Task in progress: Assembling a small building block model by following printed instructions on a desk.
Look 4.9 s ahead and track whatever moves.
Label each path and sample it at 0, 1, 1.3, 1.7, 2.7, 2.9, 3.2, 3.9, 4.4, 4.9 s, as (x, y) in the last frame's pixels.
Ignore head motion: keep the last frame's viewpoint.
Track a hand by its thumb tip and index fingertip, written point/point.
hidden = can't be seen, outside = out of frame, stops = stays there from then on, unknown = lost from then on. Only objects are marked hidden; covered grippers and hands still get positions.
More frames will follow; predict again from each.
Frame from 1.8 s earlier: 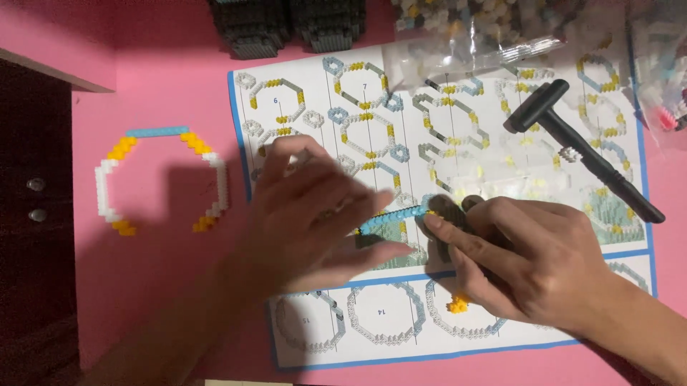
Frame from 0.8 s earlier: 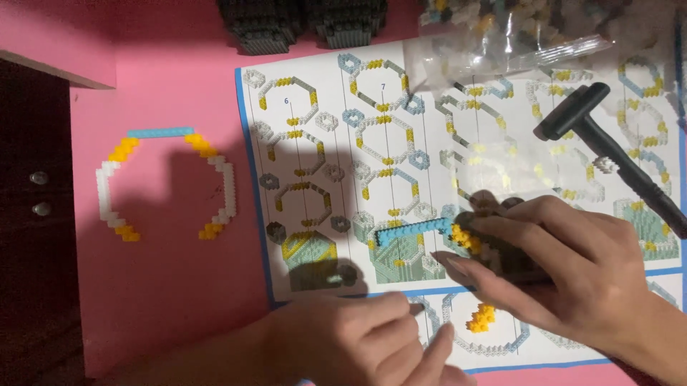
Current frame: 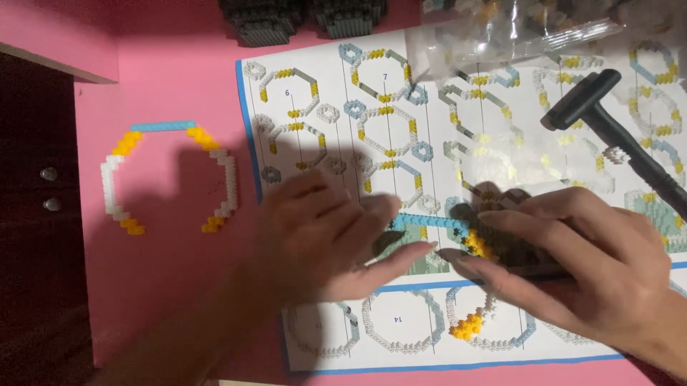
half-ring of blue, yellow and white blocks: (472, 240) (470, 242) (470, 242) (471, 244) (471, 251) (472, 250) (472, 253) (487, 238) (488, 230) (480, 234)
left hand: (432, 246)/(387, 212) (406, 227)/(387, 220) (406, 226)/(394, 215) (403, 224)/(393, 214) (411, 233)/(396, 219) (408, 236)/(401, 207) (407, 238)/(391, 212) (410, 227)/(384, 221) (407, 221)/(373, 226) (395, 208)/(366, 218)
right hand: (465, 263)/(495, 216) (536, 258)/(511, 254) (532, 258)/(538, 270) (535, 266)/(544, 279) (497, 259)/(475, 220) (509, 243)/(481, 225) (503, 265)/(460, 228) (607, 247)/(503, 209) (593, 231)/(505, 201) (519, 214)/(504, 206)

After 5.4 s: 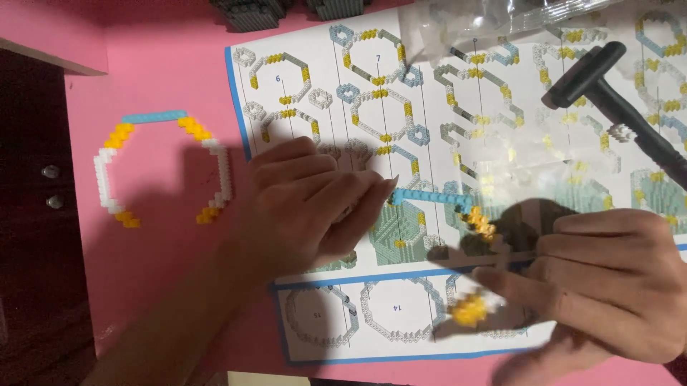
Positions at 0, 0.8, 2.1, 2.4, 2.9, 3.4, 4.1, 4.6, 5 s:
half-ring of blue, yellow and white blocks: (480, 223) (484, 211) (517, 206) (517, 206) (517, 206) (517, 206) (517, 206) (517, 206) (499, 213)
small yellow block: hidden hidden hidden hidden hidden hidden hidden (455, 275) (425, 206)
left hand: (390, 182)/(358, 197) (413, 207)/(410, 181) (465, 248)/(478, 204) (466, 241)/(481, 198) (482, 240)/(499, 197) (480, 238)/(502, 203) outside/(534, 317) (468, 291)/(470, 269) (409, 219)/(424, 198)
right hand: outside/(481, 269) (463, 230)/(475, 180) outside outside outside outside (526, 350)/(508, 326) (481, 282)/(468, 228) (470, 216)/(471, 188)

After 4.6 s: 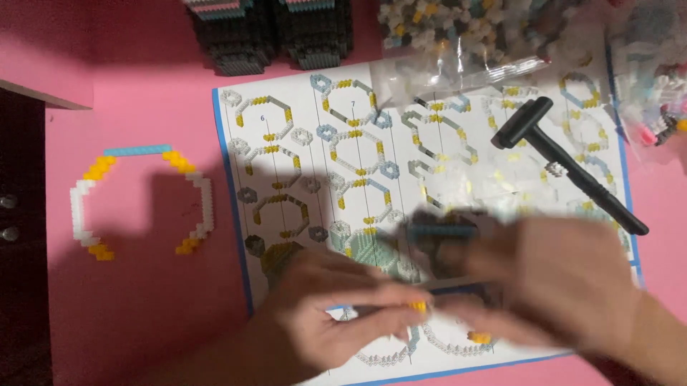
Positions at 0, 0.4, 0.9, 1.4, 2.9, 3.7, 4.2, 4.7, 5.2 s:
half-ring of blue, yellow and white blocks: (462, 235) (456, 246) (463, 285) (457, 290) (452, 295) (453, 296) (453, 298) stops
small yellow block: (416, 307) (389, 245) (385, 238) (403, 261) stops
left hand: (428, 320)/(429, 301) (375, 256)/(388, 238) (371, 241)/(393, 256) (389, 260)/(395, 293) (392, 256)/(388, 301) (394, 262)/(398, 286) (394, 262)/(398, 286) (391, 266)/(400, 287) (394, 263)/(393, 296)
right hand: (444, 310)/(432, 260) (430, 251)/(430, 226) (452, 253)/(432, 256) (431, 259)/(416, 250) (427, 267)/(422, 258) (425, 268)/(423, 259) (422, 268)/(417, 263) (417, 267)/(415, 264) (419, 272)/(410, 261)

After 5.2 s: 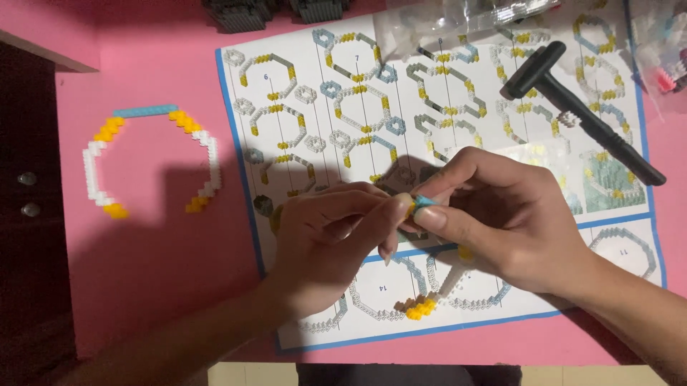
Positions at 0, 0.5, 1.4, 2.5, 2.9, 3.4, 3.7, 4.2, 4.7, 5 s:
half-ring of blue, yellow and white blocks: (464, 252) (477, 264) (472, 250) (464, 233) (462, 236) (470, 222) (504, 218) (523, 219) (517, 227) (520, 232)
small yellow block: (412, 205) (422, 214) (440, 172) (438, 158) (442, 152) (447, 144) (474, 143) (464, 172) (461, 185) (461, 193)
small yellow block: hidden hidden hidden outside (447, 157) (431, 159) (433, 162) (443, 180) (441, 186) (445, 193)
left hand: (399, 206)/(399, 241) (413, 210)/(401, 255) (451, 187)/(449, 185) (434, 153)/(444, 176) (440, 170)/(446, 168) (431, 168)/(441, 143) (433, 180)/(438, 150) (430, 196)/(441, 167) (427, 202)/(433, 176) (429, 209)/(433, 185)
right hand: (425, 216)/(416, 207) (425, 214)/(406, 216) outside (636, 262)/(642, 228) (455, 195)/(461, 183) (450, 182)/(459, 141) (488, 160)/(479, 151) (479, 179)/(461, 174) (474, 194)/(457, 185) (475, 202)/(460, 197)

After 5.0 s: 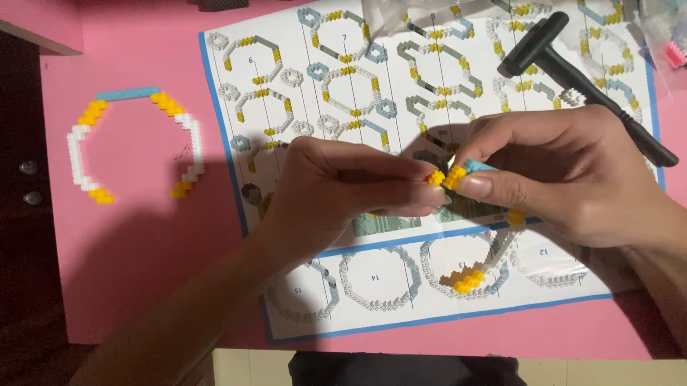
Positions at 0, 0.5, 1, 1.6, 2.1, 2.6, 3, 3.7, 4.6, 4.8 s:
small yellow block: (454, 178) (454, 184) (455, 183) (454, 184) (452, 182) (446, 181) (449, 181) (452, 182) (450, 190) (447, 194)
small yellow block: (436, 178) (438, 184) (438, 184) (438, 187) (436, 186) (432, 186) (435, 184) (436, 183) (436, 199) (434, 204)
left hand: (419, 195)/(424, 169) (423, 206)/(424, 176) (425, 207)/(424, 178) (425, 207)/(424, 179) (427, 208)/(427, 179) (429, 206)/(433, 156) (422, 197)/(434, 154) (421, 190)/(433, 167) (425, 201)/(430, 184) (424, 207)/(428, 188)
right hand: (469, 187)/(454, 182) (465, 194)/(453, 189) (464, 194)/(452, 191) (464, 195)/(453, 195) (457, 195)/(459, 196) (450, 193)/(449, 192) (453, 194)/(452, 193) (460, 192)/(457, 194) (459, 199)/(455, 197) (455, 205)/(448, 204)

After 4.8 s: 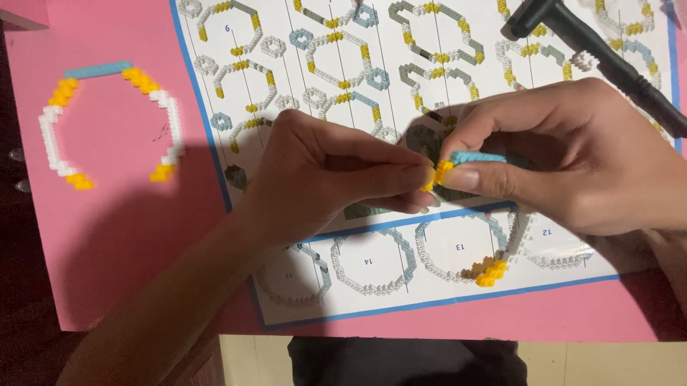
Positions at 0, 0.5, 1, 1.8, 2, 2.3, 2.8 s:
half-ring of blue, yellow and white blocks: (523, 207) (526, 213) (535, 194) (514, 195) stops
small black hammer: (596, 51) (596, 51) (596, 51) (597, 65) (649, 61) (521, 152) (516, 166)
small yellow block: (443, 170) (440, 173) (451, 143) (425, 142) (425, 142) hidden hidden
small yellow block: (429, 181) (428, 185) (435, 153) (412, 150) (412, 150) hidden hidden
left hand: (417, 184)/(421, 163) (419, 188)/(425, 168) (421, 171)/(435, 146) (417, 178)/(400, 137) (414, 174)/(411, 136) (416, 174)/(409, 142) (415, 172)/(400, 157)
right hand: (451, 182)/(444, 181) (445, 186)/(440, 185) (458, 165)/(452, 158) (652, 132)/(666, 96) outside (636, 212)/(649, 218) (604, 230)/(619, 239)

